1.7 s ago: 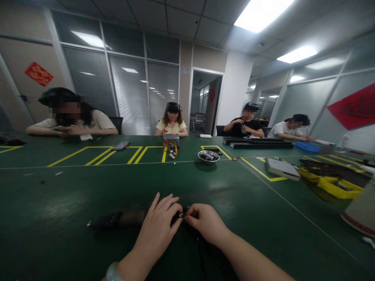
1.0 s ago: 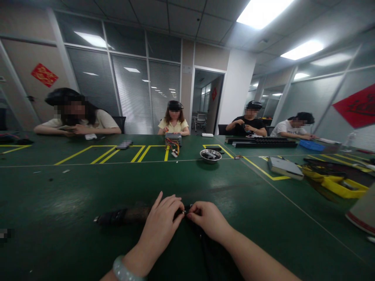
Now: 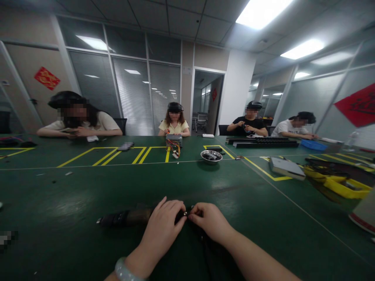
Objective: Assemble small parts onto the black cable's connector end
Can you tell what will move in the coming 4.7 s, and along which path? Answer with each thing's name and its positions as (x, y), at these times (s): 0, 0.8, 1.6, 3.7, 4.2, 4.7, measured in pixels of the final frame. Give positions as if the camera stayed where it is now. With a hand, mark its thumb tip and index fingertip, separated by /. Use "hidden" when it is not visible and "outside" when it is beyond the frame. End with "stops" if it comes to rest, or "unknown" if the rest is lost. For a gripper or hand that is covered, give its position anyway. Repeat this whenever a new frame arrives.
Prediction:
left hand: (182, 216)/(185, 212) (181, 215)/(185, 214) (181, 217)/(188, 203) (189, 228)/(191, 211) (189, 229)/(191, 212) (188, 219)/(195, 207)
right hand: (192, 217)/(191, 219) (191, 215)/(191, 218) (189, 209)/(184, 208) unknown

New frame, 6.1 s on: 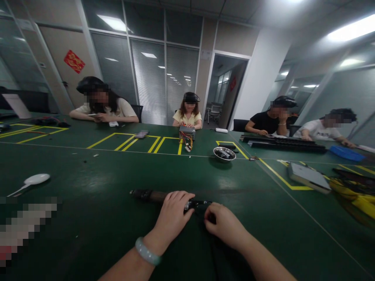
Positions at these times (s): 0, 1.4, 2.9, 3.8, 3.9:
black cylindrical heat tool with cable: (169, 199) (168, 204) (165, 204) (160, 212) (160, 212)
left hand: (192, 209)/(195, 197) (195, 216)/(197, 208) (195, 215)/(198, 207) (196, 219)/(201, 209) (197, 219)/(201, 212)

